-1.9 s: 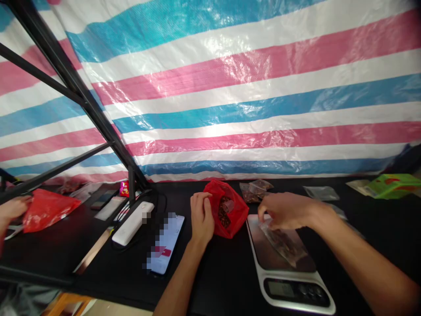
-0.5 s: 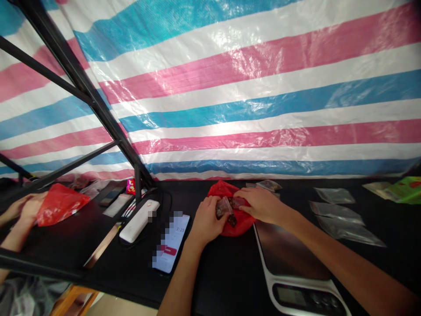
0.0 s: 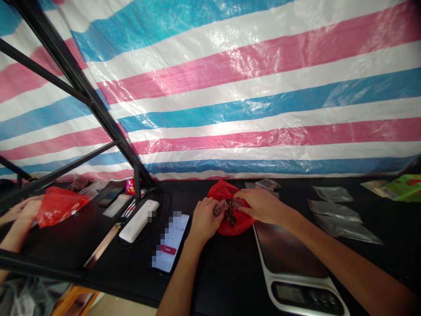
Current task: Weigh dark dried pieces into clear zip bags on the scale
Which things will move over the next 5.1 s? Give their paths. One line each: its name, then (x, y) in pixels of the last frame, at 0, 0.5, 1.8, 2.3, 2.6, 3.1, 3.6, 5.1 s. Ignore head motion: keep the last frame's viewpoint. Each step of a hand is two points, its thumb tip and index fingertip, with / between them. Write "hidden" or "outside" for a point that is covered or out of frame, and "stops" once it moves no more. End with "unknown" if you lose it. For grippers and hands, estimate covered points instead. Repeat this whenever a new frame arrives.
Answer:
clear zip bag of dark dried pieces: (220, 208) (219, 202) (284, 248) (284, 248) (284, 248) (285, 249) (227, 203) (221, 206)
left hand: (221, 209)/(222, 210) (221, 203)/(220, 202) (231, 210)/(235, 207) (229, 209)/(235, 209) (229, 210)/(235, 211) (230, 209)/(236, 210) (228, 201)/(230, 199) (220, 209)/(224, 200)
right hand: (240, 206)/(234, 201) (236, 207)/(225, 192) (275, 219)/(274, 220) (283, 222)/(287, 226) (281, 226)/(282, 229) (281, 231)/(282, 231) (235, 203)/(234, 204) (243, 203)/(237, 206)

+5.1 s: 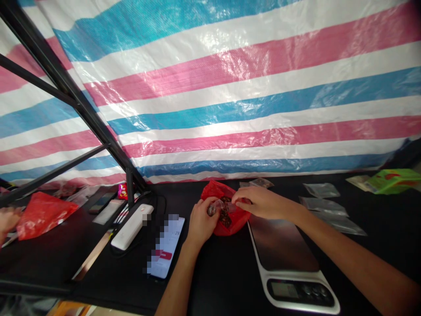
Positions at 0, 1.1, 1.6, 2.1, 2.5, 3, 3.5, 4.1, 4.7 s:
clear zip bag of dark dried pieces: (216, 207) (280, 236) (280, 236) (280, 236) (280, 236) (270, 240) (212, 206) stops
left hand: (216, 210)/(220, 200) (220, 205)/(226, 203) (206, 217)/(216, 199) (200, 210)/(210, 206) (216, 213)/(224, 217) (225, 215)/(230, 214) (218, 199)/(218, 195) (214, 199)/(217, 197) (220, 202)/(217, 199)
right hand: (238, 203)/(232, 206) (275, 215)/(271, 214) (245, 217)/(242, 221) (246, 201)/(239, 200) (273, 216)/(268, 214) (266, 227)/(265, 226) (226, 201)/(217, 197) (237, 209)/(228, 208) (231, 194)/(222, 188)

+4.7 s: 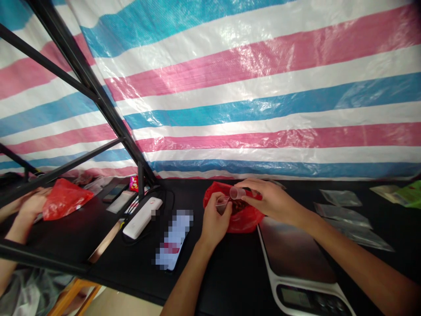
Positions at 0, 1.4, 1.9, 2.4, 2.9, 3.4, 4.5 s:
clear zip bag of dark dried pieces: (222, 206) (214, 203) (212, 203) (213, 203) (226, 209) (220, 206) (290, 246)
small clear plastic scoop cup: (237, 193) hidden (233, 208) (232, 213) (229, 199) (234, 196) hidden
left hand: (230, 202)/(227, 199) (221, 198)/(219, 196) (219, 197)/(218, 195) (219, 198)/(217, 195) (233, 208)/(230, 195) (229, 203)/(221, 190) (244, 224)/(249, 218)
right hand: (243, 195)/(233, 188) (241, 208)/(233, 207) (240, 207)/(230, 205) (238, 211)/(228, 210) (241, 198)/(228, 196) (240, 198)/(228, 192) (290, 212)/(273, 210)

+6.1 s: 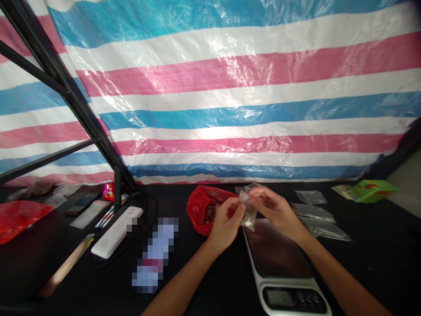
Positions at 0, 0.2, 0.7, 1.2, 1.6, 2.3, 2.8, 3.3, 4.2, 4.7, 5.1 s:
clear zip bag of dark dried pieces: (248, 211) (242, 220) (241, 215) (239, 216) (241, 217) (242, 215) (242, 214) (243, 217) stops
left hand: (243, 205)/(246, 206) (236, 210)/(240, 213) (236, 210)/(240, 211) (234, 210)/(238, 210) (235, 210)/(240, 213) (233, 210)/(238, 213) (233, 210)/(237, 213) (235, 211)/(238, 213) (236, 211)/(239, 215) stops
right hand: (249, 201)/(247, 197) (246, 203)/(245, 198) (249, 203)/(246, 198) (247, 207)/(244, 198) (248, 207)/(247, 195) (250, 202)/(251, 191) (249, 202)/(251, 188) (247, 205)/(248, 187) (243, 208)/(243, 191) (244, 208)/(242, 192) (246, 207)/(245, 195)

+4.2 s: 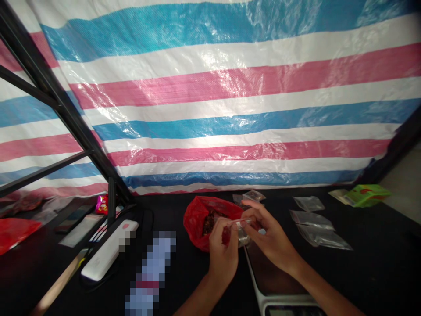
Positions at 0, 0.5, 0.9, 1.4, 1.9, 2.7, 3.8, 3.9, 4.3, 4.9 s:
clear zip bag of dark dried pieces: (241, 232) (243, 233) (244, 233) (244, 233) (243, 232) (244, 232) (256, 208) (273, 203) (267, 202) (271, 205)
left hand: (235, 224)/(239, 228) (237, 223)/(240, 225) (236, 224)/(240, 227) (236, 223)/(241, 226) (235, 223)/(239, 227) (236, 225)/(241, 228) (214, 218)/(221, 210) (213, 218)/(221, 214) (213, 217)/(223, 224) (219, 219)/(226, 225)
right hand: (243, 220)/(242, 202) (243, 220)/(241, 203) (245, 219)/(243, 205) (246, 219)/(245, 206) (247, 218)/(246, 207) (245, 220)/(243, 208) (265, 201)/(266, 196) (277, 193)/(280, 190) (276, 198)/(272, 194) (298, 195)/(294, 187)

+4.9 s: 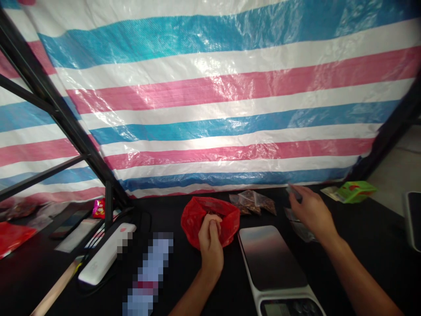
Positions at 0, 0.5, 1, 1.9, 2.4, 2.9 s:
red plastic bag of dried pieces: (210, 221) (210, 221) (210, 226) (209, 219) (217, 224) (219, 228)
empty clear zip bag: (294, 193) (231, 227) (182, 210) (155, 225) (182, 227) (186, 222)
left hand: (214, 218)/(222, 223) (237, 231)/(231, 212) (194, 209)/(188, 202) (187, 209)/(185, 213) (203, 213)/(203, 206) (205, 213)/(209, 214)
right hand: (289, 193)/(286, 185) (243, 240)/(228, 222) (230, 219)/(221, 219) (226, 206)/(221, 205) unknown

